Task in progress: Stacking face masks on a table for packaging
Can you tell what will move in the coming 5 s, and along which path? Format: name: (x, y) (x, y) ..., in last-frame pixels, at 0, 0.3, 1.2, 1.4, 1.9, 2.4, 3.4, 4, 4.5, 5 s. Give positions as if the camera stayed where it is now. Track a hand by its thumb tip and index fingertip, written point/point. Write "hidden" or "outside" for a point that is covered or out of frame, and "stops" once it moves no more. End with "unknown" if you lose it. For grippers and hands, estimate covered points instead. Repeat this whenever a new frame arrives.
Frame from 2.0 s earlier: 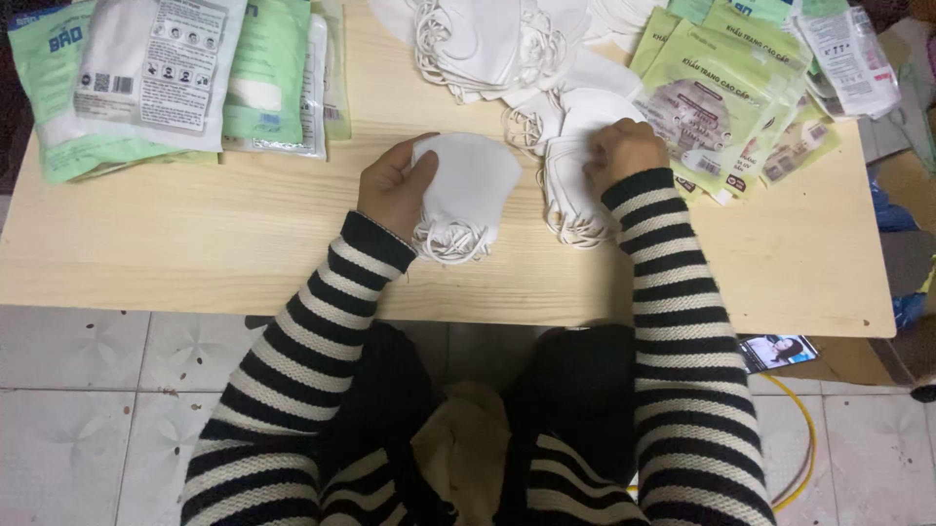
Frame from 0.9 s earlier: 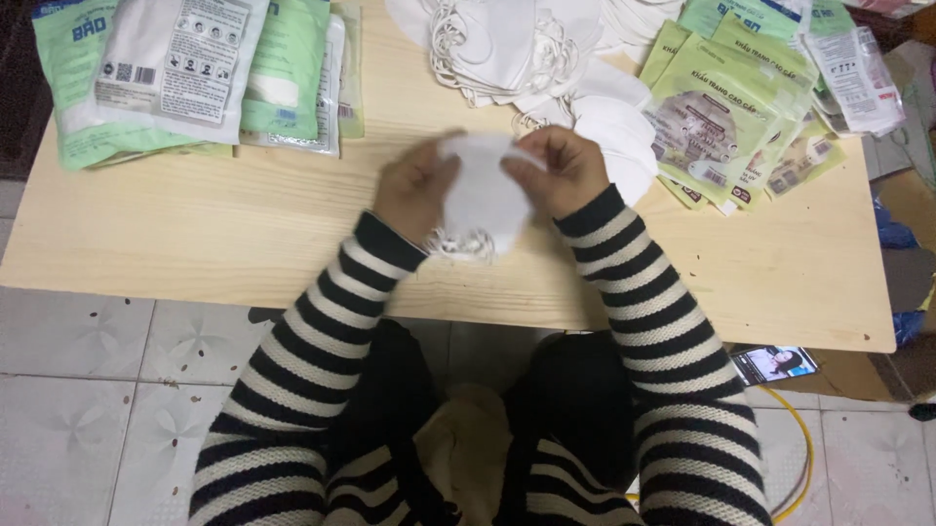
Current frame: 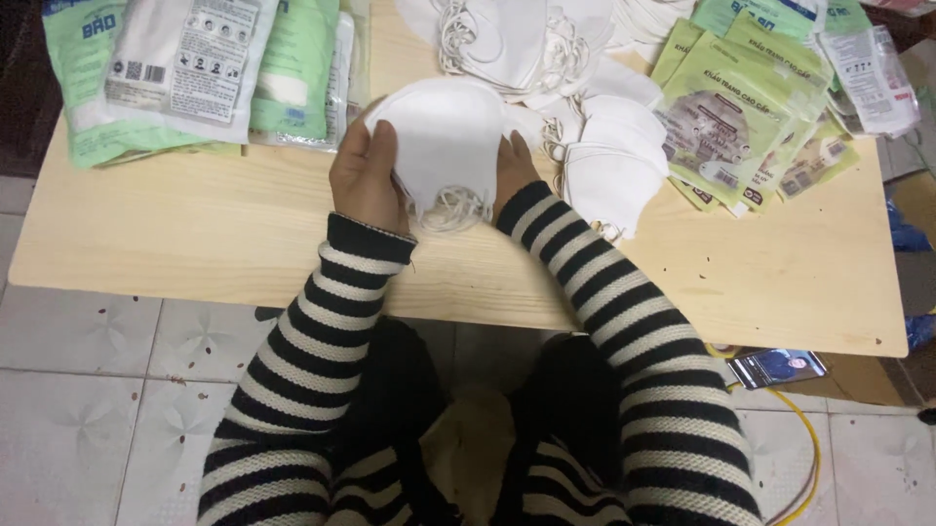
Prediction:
stack of white face masks: (445, 149) (485, 188) (498, 209) (496, 208) (496, 223) (501, 226) (493, 212) (504, 236) (510, 255) (496, 251)
small stack of white face masks: (515, 129) (497, 135) stops
white face mask: (611, 187) (606, 188) (590, 190) (598, 196) (519, 225) (517, 223) hidden hidden hidden hidden
white face mask: hidden hidden hidden hidden hidden (639, 161) (598, 191) (523, 230) (529, 250) hidden
left hand: (383, 122)/(382, 97) (439, 147)/(440, 122) (477, 170)/(481, 156) (475, 170)/(480, 158) (484, 176)/(491, 164) (493, 188)/(496, 168) (472, 179)/(484, 167) (491, 188)/(496, 180) (504, 202)/(501, 204) (484, 216)/(470, 212)
right hand: (471, 183)/(465, 145) (580, 169)/(582, 137) (607, 180)/(612, 167) (613, 169)/(618, 157) (518, 200)/(523, 184) (519, 197)/(521, 188) (621, 160)/(629, 154) (533, 196)/(536, 182) (596, 191)/(621, 157) (614, 170)/(630, 166)

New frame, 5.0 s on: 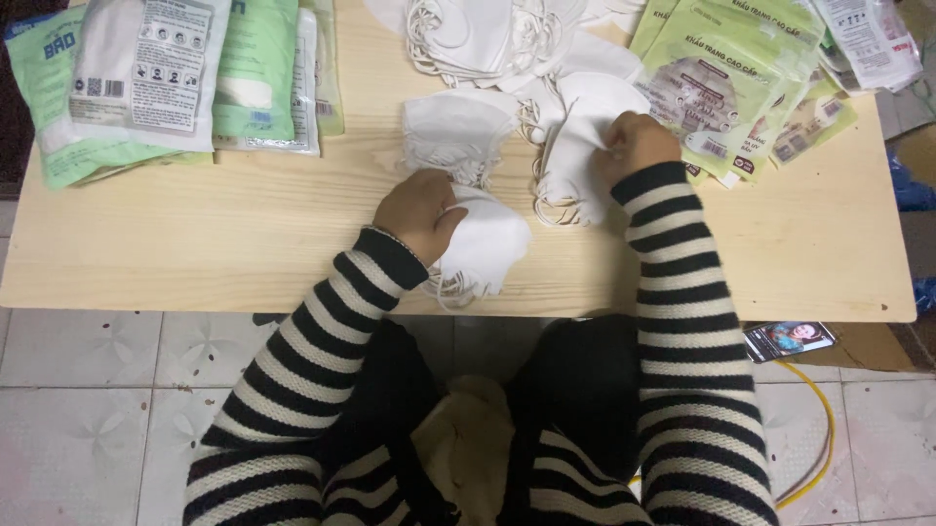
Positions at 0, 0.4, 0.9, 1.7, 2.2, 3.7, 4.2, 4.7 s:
stack of white face masks: (477, 243) (468, 228) stops
white face mask: (576, 164) (555, 190) (492, 215) hidden hidden hidden hidden hidden
white face mask: hidden hidden hidden (570, 167) (571, 164) (489, 210) hidden hidden
left hand: (462, 208)/(448, 204) (452, 175)/(450, 175) (450, 167)/(462, 159) stops
right hand: (596, 149)/(613, 144) (572, 171)/(575, 137) (505, 189)/(507, 171) (590, 163)/(607, 132) (588, 162)/(603, 132) (502, 169)/(508, 161) (590, 167)/(610, 142) (592, 128)/(608, 116)

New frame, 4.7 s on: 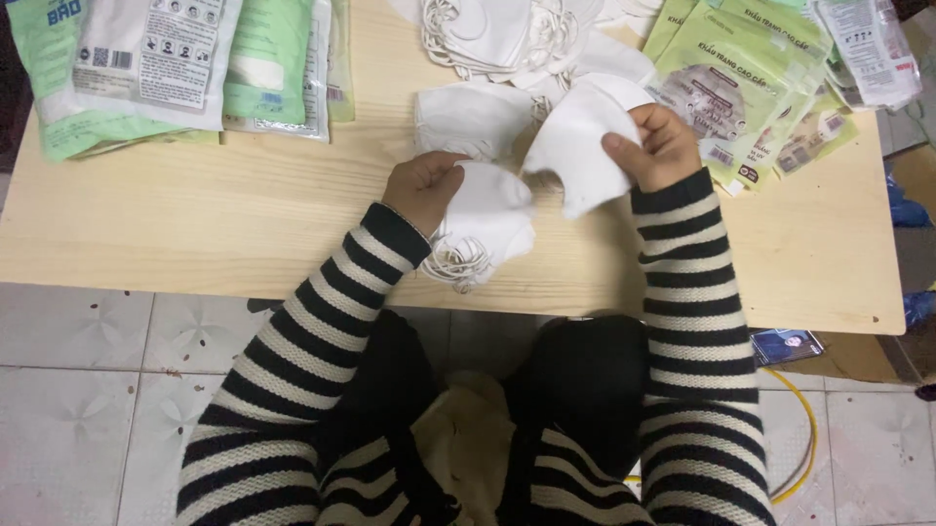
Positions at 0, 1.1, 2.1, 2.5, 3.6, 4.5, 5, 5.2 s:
white face mask: hidden (588, 150) (533, 197) (500, 209) hidden hidden hidden hidden
white face mask: hidden hidden hidden (610, 140) (586, 140) (491, 214) hidden hidden
left hand: (461, 168)/(468, 157) (462, 173)/(462, 148) (454, 173)/(450, 138) (467, 175)/(450, 129) (457, 184)/(482, 178) (468, 181)/(432, 196) (468, 178)/(453, 198) (468, 178)/(446, 196)
right hand: (604, 132)/(620, 120) (602, 143)/(619, 125) (538, 172)/(550, 149) (513, 185)/(522, 177) (613, 123)/(624, 113) (608, 116)/(631, 97) (641, 112)/(645, 94) (631, 114)/(637, 106)

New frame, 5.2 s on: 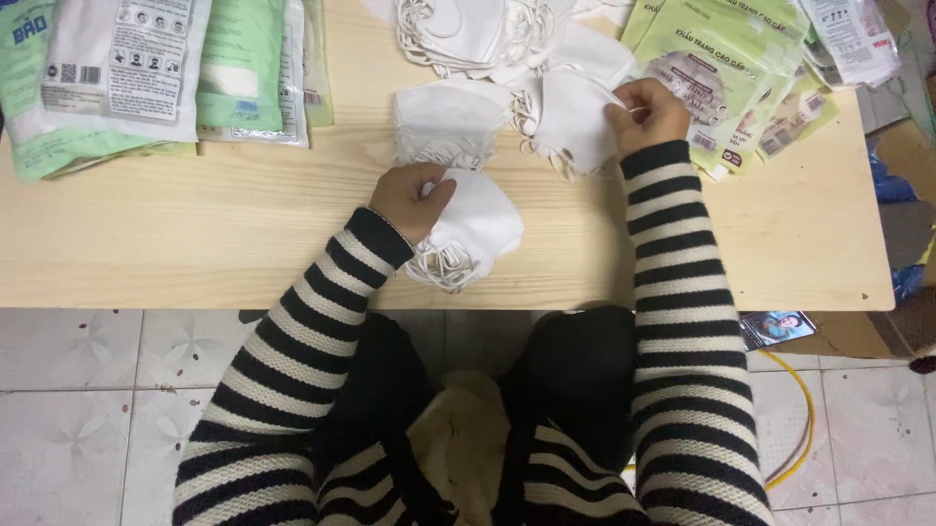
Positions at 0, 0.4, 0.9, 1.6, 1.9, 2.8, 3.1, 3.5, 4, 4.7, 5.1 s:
white face mask: (579, 117) (580, 111) (606, 91) (566, 141) (523, 228) (489, 212) hidden hidden hidden hidden hidden
white face mask: hidden hidden (549, 178) (549, 178) (549, 178) (549, 178) (542, 169) (541, 175) (559, 109) (589, 116) (590, 118)
left hand: (450, 182)/(428, 201) (449, 180)/(427, 202) (451, 180)/(432, 201) (449, 175)/(422, 198) (454, 178)/(450, 192) (456, 176)/(456, 184) (457, 177)/(456, 186) (456, 177)/(457, 186) (454, 176)/(428, 202) (457, 174)/(457, 183) (456, 175)/(455, 183)
right hand: (612, 108)/(617, 100) (618, 95)/(622, 95) (668, 119)/(643, 79) (613, 118)/(616, 108) (520, 194)/(518, 179) (560, 176)/(584, 163) (566, 182)/(586, 160) (576, 168)/(580, 140) (596, 122)/(607, 123) (516, 162)/(513, 150) (508, 160)/(507, 141)

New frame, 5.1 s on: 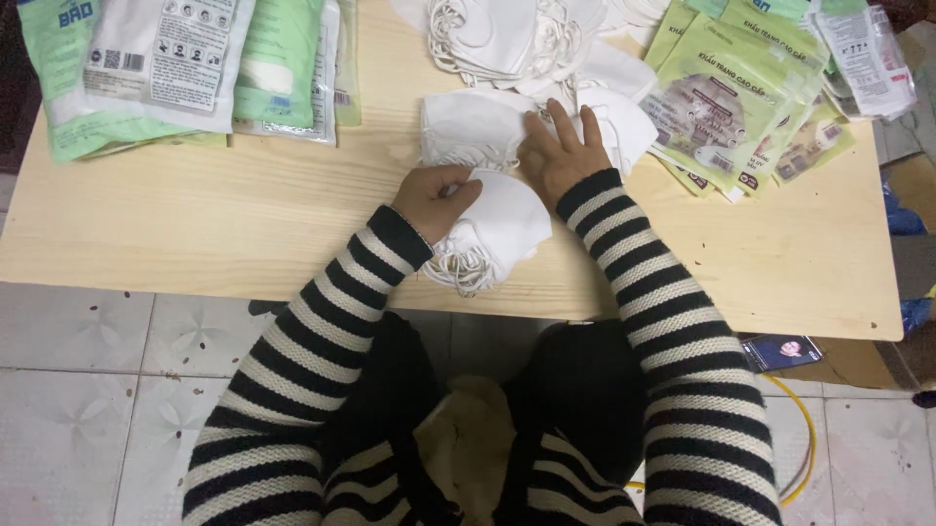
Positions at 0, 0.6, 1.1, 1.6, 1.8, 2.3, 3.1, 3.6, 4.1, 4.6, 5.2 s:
white face mask: (620, 131) (576, 143) (516, 199) (497, 215) (498, 217) hidden hidden hidden hidden hidden hidden
white face mask: hidden hidden (612, 125) (612, 125) (612, 125) (608, 125) (598, 157) (548, 235) (497, 226) hidden hidden
bundle of white face masks: hidden hidden hidden hidden hidden hidden (609, 83) (609, 83) (609, 83) (610, 82) (693, 44)
left hand: (476, 181)/(475, 189) (467, 184)/(446, 206) (466, 177)/(469, 187) (459, 164)/(465, 188) (464, 177)/(463, 190) (458, 178)/(459, 191) (463, 185)/(462, 186) (467, 181)/(483, 173) (475, 185)/(470, 174) (474, 191)/(475, 191) (474, 191)/(475, 190)
right hand: (526, 169)/(526, 151) (577, 138)/(573, 128) (528, 177)/(531, 168) (512, 194)/(517, 190) (514, 198)/(520, 191) (611, 158)/(657, 112) (654, 143)/(635, 125) (556, 194)/(555, 175) (539, 145)/(529, 145) (630, 83)/(662, 87) (691, 57)/(700, 36)

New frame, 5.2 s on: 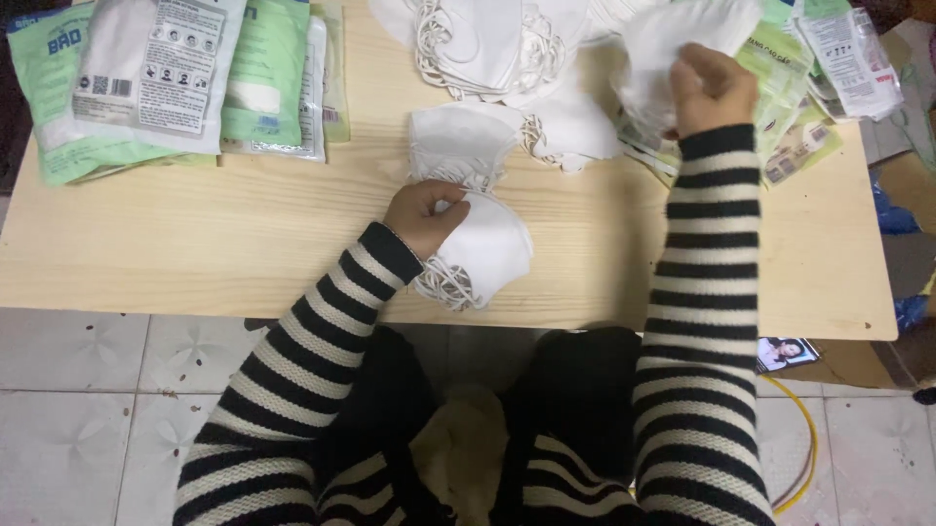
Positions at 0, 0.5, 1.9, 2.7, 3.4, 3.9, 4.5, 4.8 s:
bundle of white face masks: (676, 58) (628, 152) (613, 199) (613, 199) (613, 199) (613, 199) (613, 199) hidden
white face mask: hidden hidden (590, 168) (503, 225) hidden hidden hidden hidden
white face mask: hidden hidden hidden hidden (587, 173) (587, 176) (591, 165) (536, 213)
left hand: (466, 204)/(467, 203) (470, 204)/(464, 193) (466, 201)/(466, 194) (456, 181)/(465, 171) (450, 178)/(460, 167) (453, 185)/(462, 169) (450, 185)/(457, 162) (446, 185)/(446, 152)
right hand: (677, 68)/(685, 47) (594, 189)/(601, 185) (616, 155)/(618, 138) (505, 194)/(510, 189) (592, 180)/(614, 146) (607, 175)/(619, 149) (620, 137)/(622, 131) (544, 174)/(547, 159)

